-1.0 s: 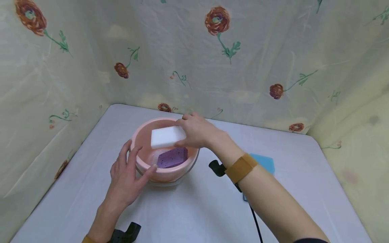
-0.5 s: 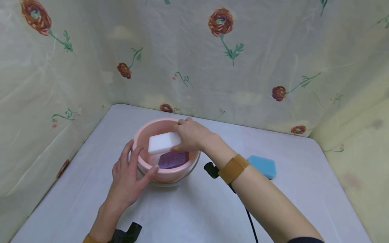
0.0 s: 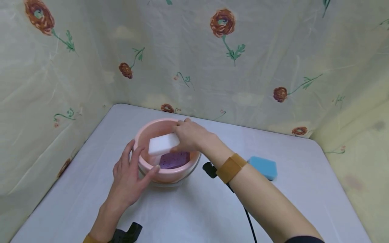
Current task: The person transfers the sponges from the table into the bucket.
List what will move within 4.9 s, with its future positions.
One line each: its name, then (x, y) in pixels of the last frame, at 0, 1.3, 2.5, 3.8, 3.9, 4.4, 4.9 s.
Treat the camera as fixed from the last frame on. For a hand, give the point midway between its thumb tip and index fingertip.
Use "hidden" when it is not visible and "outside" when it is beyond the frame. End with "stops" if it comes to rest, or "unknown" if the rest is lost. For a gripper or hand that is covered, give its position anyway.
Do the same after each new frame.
white sponge: (164, 144) (161, 156) (162, 161) (166, 159) stops
right hand: (180, 141) (176, 152) (174, 151) (178, 141) (180, 141) (187, 139) (198, 139)

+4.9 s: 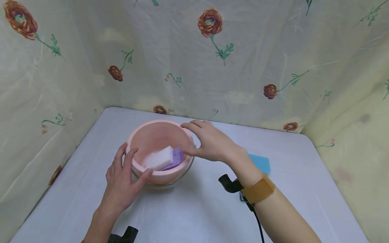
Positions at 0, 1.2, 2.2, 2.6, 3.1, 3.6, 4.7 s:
right hand: (190, 138) (227, 148) (240, 158) (246, 164) (256, 173) (258, 181) (259, 186)

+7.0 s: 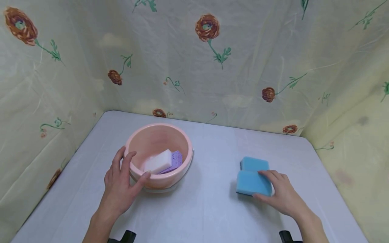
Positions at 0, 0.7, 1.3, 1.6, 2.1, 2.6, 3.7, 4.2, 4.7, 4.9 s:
blue sponge with dark scouring pad: (254, 184) (248, 165) (234, 148) (222, 141) (189, 135) (174, 139) (155, 147) (150, 149) (148, 153) (147, 155)
right hand: (258, 179) (253, 161) (242, 147) (230, 139) (200, 134) (185, 136) (166, 141) (162, 143) (160, 146) (160, 147)

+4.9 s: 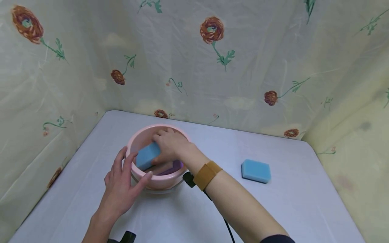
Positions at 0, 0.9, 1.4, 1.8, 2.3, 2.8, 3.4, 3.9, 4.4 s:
right hand: (162, 148) (162, 154) (161, 151) (161, 148) (164, 146) (169, 145) (179, 145) (190, 146) (199, 147)

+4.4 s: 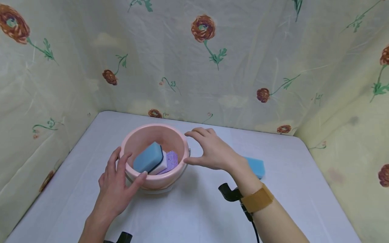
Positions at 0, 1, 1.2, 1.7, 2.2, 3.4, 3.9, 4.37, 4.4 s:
right hand: (193, 146) (206, 149) (209, 150) (219, 151) (225, 153) (241, 157) (251, 164) (255, 165) (255, 165)

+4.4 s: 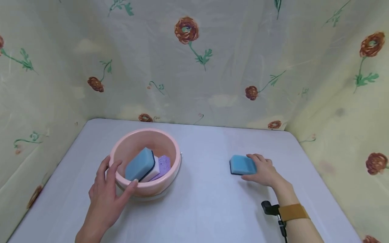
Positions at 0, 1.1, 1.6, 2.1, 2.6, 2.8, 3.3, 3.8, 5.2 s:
blue sponge with dark scouring pad: (243, 165) (242, 166) (241, 166) (241, 163) (238, 158) (235, 156) (231, 147) (214, 138) (169, 133)
right hand: (248, 163) (249, 161) (249, 162) (249, 158) (247, 152) (246, 150) (242, 143) (226, 134) (186, 129)

